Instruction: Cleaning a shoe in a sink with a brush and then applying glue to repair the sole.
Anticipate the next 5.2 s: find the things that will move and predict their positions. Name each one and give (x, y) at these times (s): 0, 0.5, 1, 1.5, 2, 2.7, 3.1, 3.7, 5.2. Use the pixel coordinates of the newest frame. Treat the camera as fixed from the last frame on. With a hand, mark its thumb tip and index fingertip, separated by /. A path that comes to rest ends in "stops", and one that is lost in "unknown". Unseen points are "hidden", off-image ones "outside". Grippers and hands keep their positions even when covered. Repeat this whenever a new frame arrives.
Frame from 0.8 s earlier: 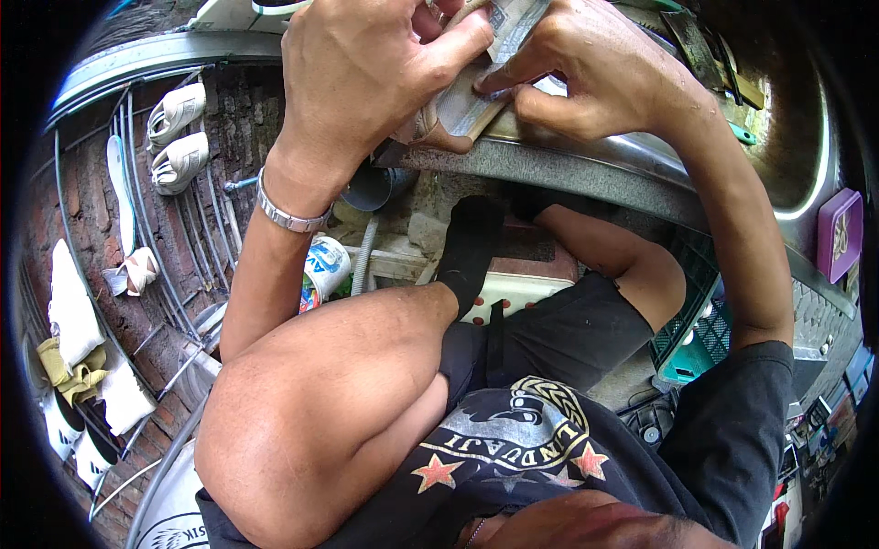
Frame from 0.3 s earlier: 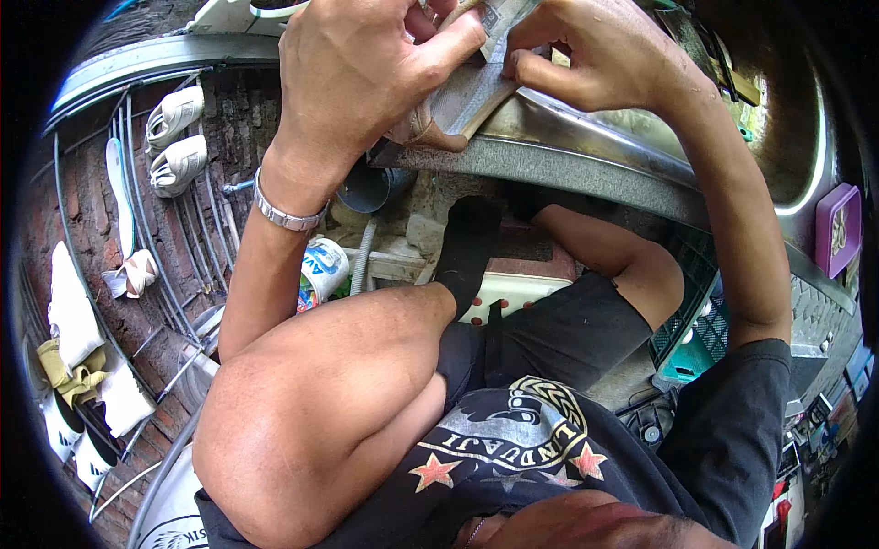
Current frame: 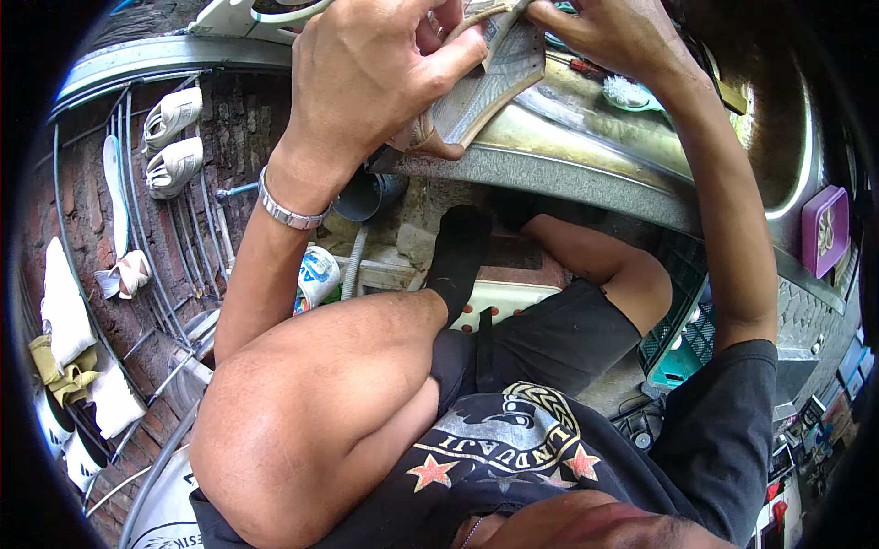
beige and brown sneaker: (478, 75) (483, 66) (480, 69) (472, 75) (427, 39) (435, 29) (442, 33) (453, 23) (464, 27)
left hand: (457, 67)/(450, 39) (461, 61)/(457, 30) (461, 62)/(461, 29) (466, 63)/(468, 28) (395, 28)/outside (384, 30)/outside (389, 33)/outside (397, 27)/(392, 12) (401, 23)/(386, 19)
right hand: (539, 4)/(567, 12) (542, 34)/(538, 28) (526, 79)/(505, 72) (535, 89)/(552, 85) (490, 55)/outside (483, 52)/outside (495, 60)/(512, 21) (524, 9)/outside outside

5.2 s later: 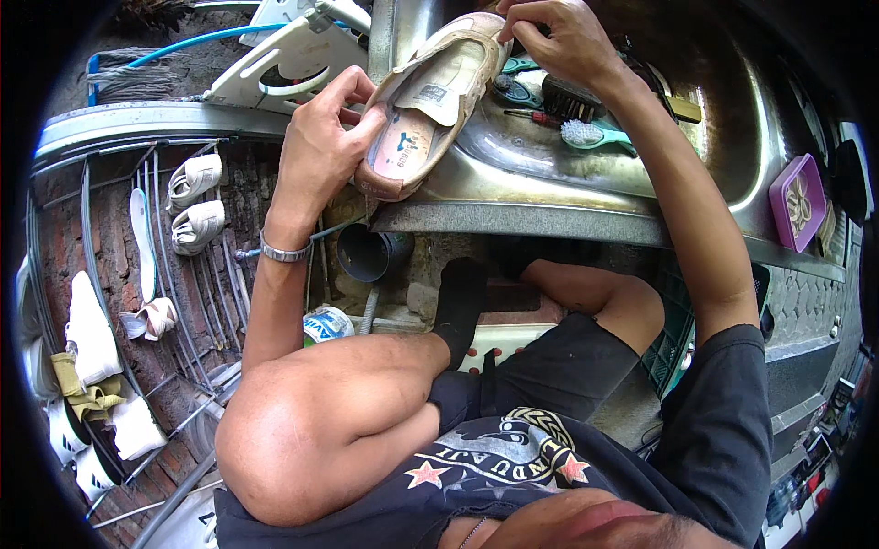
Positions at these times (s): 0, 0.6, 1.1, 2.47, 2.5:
beige and brown sneaker: (434, 103) (422, 99) (411, 96) (437, 107) (438, 107)
left hand: (384, 105)/(373, 102) (365, 101)/(364, 87) (363, 100)/(366, 84) (377, 102)/(376, 87) (378, 102)/(377, 87)
right hand: (523, 21)/(514, 29) (522, 24)/(503, 24) (515, 31)/(481, 6) (516, 21)/(511, 23) (518, 18)/(513, 21)

